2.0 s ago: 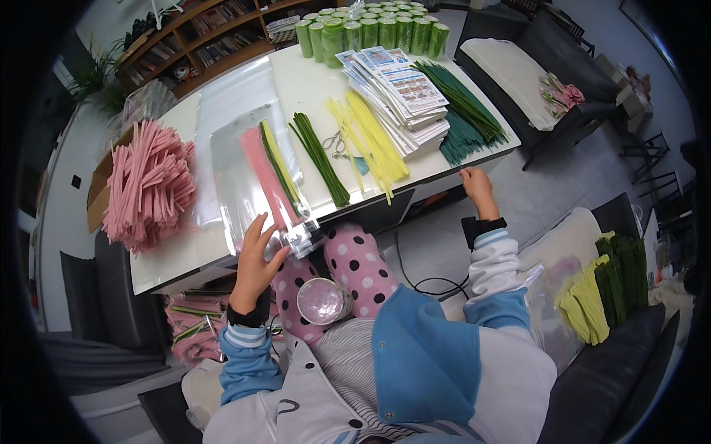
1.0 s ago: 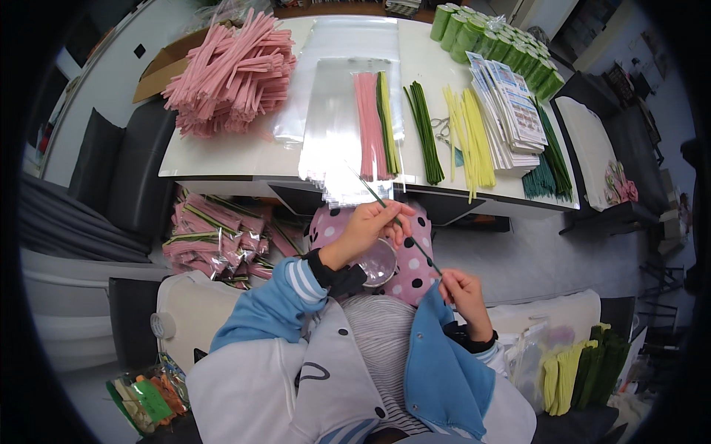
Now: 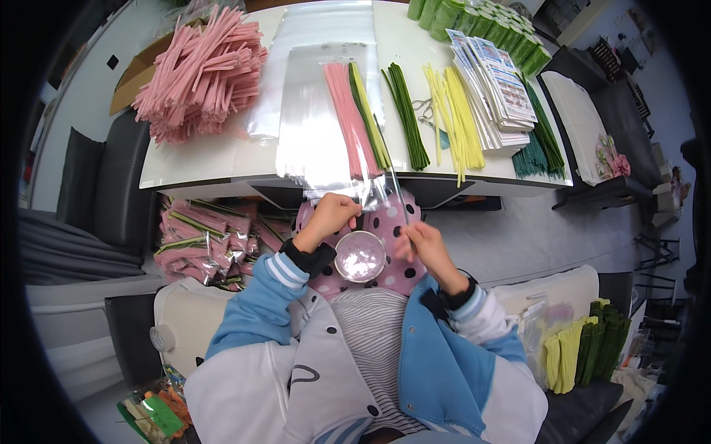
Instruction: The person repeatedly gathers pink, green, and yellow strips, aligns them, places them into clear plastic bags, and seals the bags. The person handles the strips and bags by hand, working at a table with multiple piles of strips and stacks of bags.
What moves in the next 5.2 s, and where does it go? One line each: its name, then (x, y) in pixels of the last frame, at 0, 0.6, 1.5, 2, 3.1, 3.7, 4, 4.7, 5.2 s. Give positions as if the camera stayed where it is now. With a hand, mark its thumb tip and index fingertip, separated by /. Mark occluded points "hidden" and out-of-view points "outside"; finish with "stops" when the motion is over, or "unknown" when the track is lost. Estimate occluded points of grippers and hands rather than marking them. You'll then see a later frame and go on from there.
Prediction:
clear bag filled with pink, green and yellow strips: (357, 124) (356, 125) (333, 121) stops
thin dark green stem: (392, 172) (374, 160) hidden hidden hidden hidden hidden hidden hidden
left hand: (360, 207)/(357, 218) (356, 205)/(353, 215) (336, 200)/(339, 204) (332, 197)/(334, 207) (327, 189)/(326, 197) stops
right hand: (407, 227)/(401, 234) (389, 197)/(380, 198) (345, 203)/(346, 198) (344, 204)/(347, 199) (386, 252)/(388, 250) (409, 259)/(403, 250) (397, 261)/(395, 255) (405, 260)/(400, 255) (406, 256)/(395, 254)

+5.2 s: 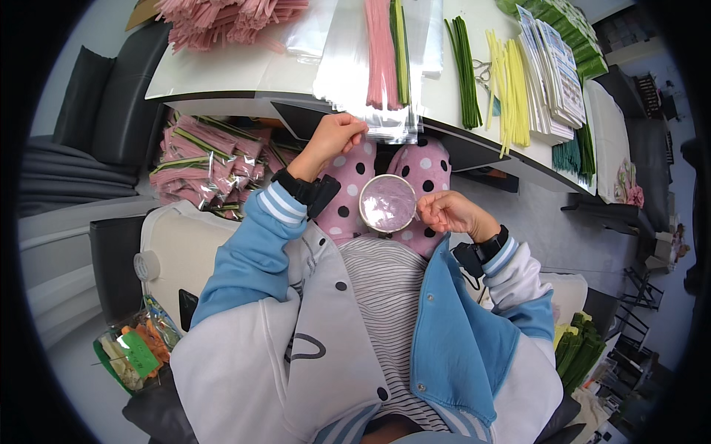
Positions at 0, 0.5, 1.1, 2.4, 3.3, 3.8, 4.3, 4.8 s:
clear bag filled with pink, green and yellow strips: (387, 58) (387, 54) (399, 46) outside (390, 48) (385, 51) (382, 52) outside
left hand: (365, 125)/(364, 134) (366, 124)/(363, 133) (357, 110)/(363, 72) outside (378, 97)/(385, 110) (372, 101)/(377, 115) (387, 92)/(387, 90) (241, 97)/(244, 84)
right hand: (433, 214)/(422, 210) (443, 165)/(442, 146) (435, 102)/(433, 98) outside (422, 97)/(411, 109) (419, 101)/(407, 113) (416, 96)/(413, 111) (445, 98)/(429, 99)

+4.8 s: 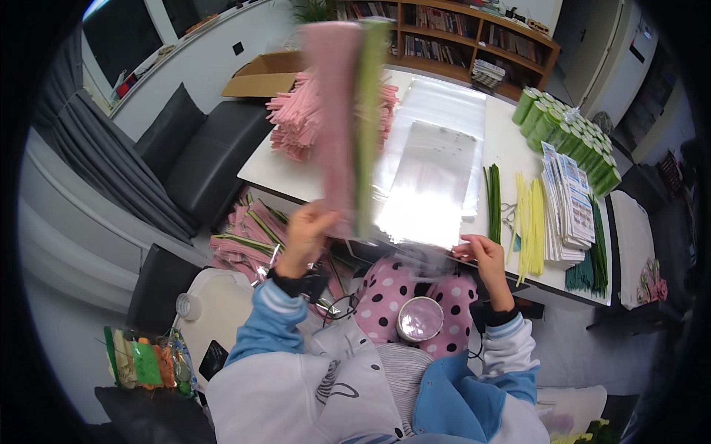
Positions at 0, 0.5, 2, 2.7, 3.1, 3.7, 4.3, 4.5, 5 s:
bundle of pink strips: hidden hidden (485, 214) (427, 211) (442, 218) (453, 214) (457, 224) stops
bunch of green strips: (493, 204) (493, 204) (493, 204) (495, 200) (502, 193) (488, 212) (506, 227) (503, 228) (514, 233)
left hand: (333, 217)/(336, 208) (262, 152)/(233, 136) (443, 263)/(444, 222) (447, 185)/(446, 183) (468, 187)/(467, 186) (477, 195)/(472, 191) (483, 215)/(484, 200) (485, 219)/(487, 203) (487, 221)/(493, 214)
right hand: (474, 239)/(462, 240) (500, 254)/(492, 255) (446, 233)/(445, 229) (489, 232)/(506, 221) (494, 243)/(505, 229) (468, 272)/(471, 262) (469, 280)/(471, 265) (468, 281)/(471, 264) (475, 278)/(471, 275)

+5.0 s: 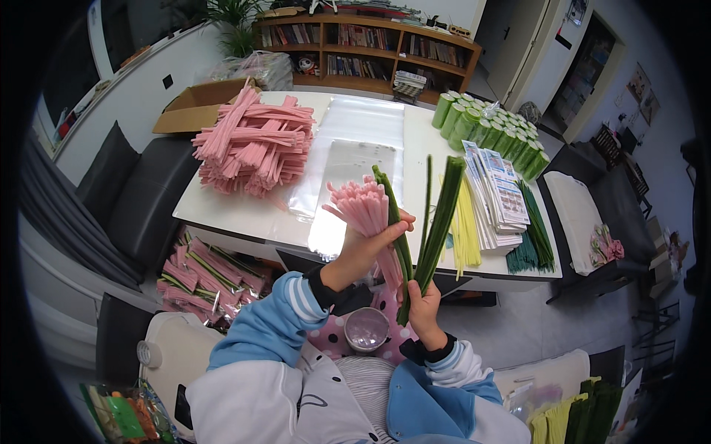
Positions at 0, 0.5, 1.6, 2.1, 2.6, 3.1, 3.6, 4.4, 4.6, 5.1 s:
bundle of pink strips: (378, 235) (330, 220) (357, 230) (372, 231) (373, 228) (370, 225) (364, 220) (366, 223) (369, 221) (387, 236)
bunch of green strips: (438, 231) (436, 201) (433, 215) stops
small bunch of yellow strips: hidden hidden (476, 203) (483, 200) (403, 223) (397, 231) (390, 232) (388, 234) (389, 236) (400, 257)
left hand: (403, 225)/(409, 217) (334, 187)/(343, 185) (371, 204)/(376, 204) (387, 201)/(389, 202) (387, 193)/(393, 187) (383, 195)/(386, 191) (377, 187)/(381, 184) (380, 191)/(386, 189) (392, 199)/(397, 200) (414, 226)/(419, 218)
right hand: (408, 280)/(404, 278) (427, 232)/(432, 234) (475, 223)/(475, 227) (475, 219)/(475, 221) (411, 262)/(401, 263) (404, 271)/(394, 273) (403, 278)/(393, 280) (397, 283)/(391, 285) (413, 260)/(410, 260) (419, 205)/(421, 219)

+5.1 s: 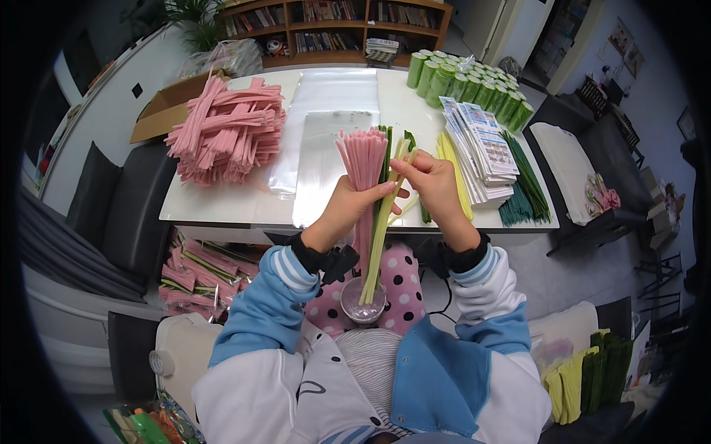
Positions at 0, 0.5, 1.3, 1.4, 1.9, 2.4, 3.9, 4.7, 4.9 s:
bundle of pink strips: (366, 200) (347, 206) (267, 239) (270, 245) (313, 222) (314, 244) (326, 259) (330, 268) (329, 265)
small bunch of yellow strips: (382, 220) (358, 218) (278, 239) (281, 245) (321, 223) (320, 245) (332, 265) (332, 280) (330, 277)
single yellow strip: (407, 208) (407, 208) (429, 204) (451, 168) hidden hidden hidden hidden hidden
clear plastic bag: hidden hidden hidden hidden (348, 186) (351, 178) (346, 167) (350, 172) (351, 173)
left hand: (393, 185)/(397, 176) (367, 189)/(370, 183) (274, 208)/(276, 205) (280, 213)/(283, 212) (325, 190)/(326, 193) (325, 216)/(329, 214) (344, 229)/(348, 232) (352, 243)/(352, 245) (350, 239)/(352, 240)
right hand: (394, 163)/(400, 177) (389, 173)/(387, 188) (425, 197)/(429, 206) (438, 183)/(446, 184) (358, 215)/(354, 195) (365, 215)/(361, 204) (351, 199)/(351, 195) (354, 207)/(354, 203) (359, 216)/(355, 209)

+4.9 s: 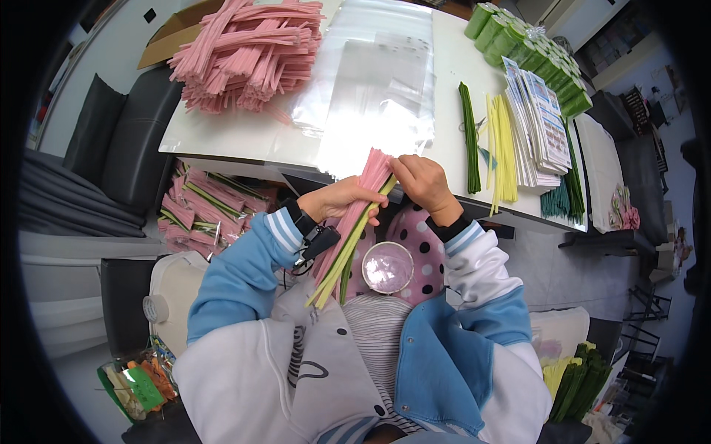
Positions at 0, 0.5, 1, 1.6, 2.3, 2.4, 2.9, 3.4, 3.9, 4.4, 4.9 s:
bundle of pink strips: (354, 224) (368, 225) (372, 223) (377, 229) (378, 207) (379, 207) (381, 209) (379, 214) (380, 207) (384, 175) (404, 154)
small bunch of yellow strips: (353, 239) (374, 231) (380, 229) (388, 231) (392, 212) (395, 213) (396, 215) (394, 218) (395, 213) (398, 176) (417, 157)
clear plastic bag: (400, 120) (428, 135) (424, 130) (408, 147) (412, 136) (411, 136) (411, 137) (408, 138) (409, 137) (395, 142) (408, 133)
left hand: (384, 197)/(385, 198) (398, 198)/(401, 199) (380, 237)/(384, 234) (393, 230)/(396, 233) (380, 227)/(383, 229) (384, 228)/(386, 228) (390, 225)/(391, 223) (384, 238)/(395, 236) (372, 270)/(379, 261) (383, 217)/(389, 222) (386, 224)/(405, 181)
right hand: (400, 173)/(397, 164) (436, 150)/(427, 152) (404, 154)/(394, 153) (402, 208)/(388, 213) (397, 165)/(392, 168) (396, 166)/(391, 168) (397, 167)/(393, 168) (394, 170)/(391, 172) (400, 163)/(390, 166) (398, 195)/(382, 200) (402, 197)/(387, 201)

